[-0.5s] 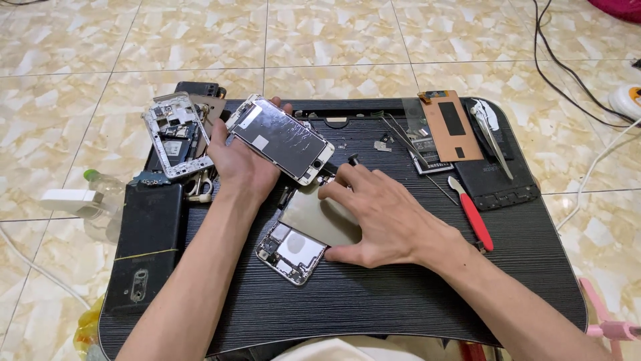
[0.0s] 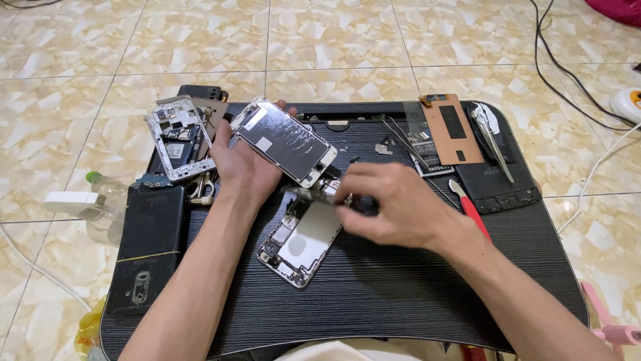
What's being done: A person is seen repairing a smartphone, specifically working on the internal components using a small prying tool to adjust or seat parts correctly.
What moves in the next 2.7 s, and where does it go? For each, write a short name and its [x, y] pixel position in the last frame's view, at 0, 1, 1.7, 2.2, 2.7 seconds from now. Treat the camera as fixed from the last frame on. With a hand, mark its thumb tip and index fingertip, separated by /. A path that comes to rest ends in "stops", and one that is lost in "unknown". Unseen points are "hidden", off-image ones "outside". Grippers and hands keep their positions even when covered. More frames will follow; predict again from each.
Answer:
white-framed phone screen assembly: [283, 141] [287, 148] [291, 147] stops
beige metal display backplate: [329, 199] [292, 138] [293, 142] [293, 144] [297, 149]
left hand: [222, 121]/[265, 101] [226, 111]/[281, 101] [283, 118]/[291, 106] [281, 124]/[288, 105] [276, 116]/[287, 105]
right hand: [343, 211]/[342, 208] [318, 128]/[315, 131] [316, 132]/[315, 126] [316, 133]/[312, 123] [318, 140]/[313, 129]

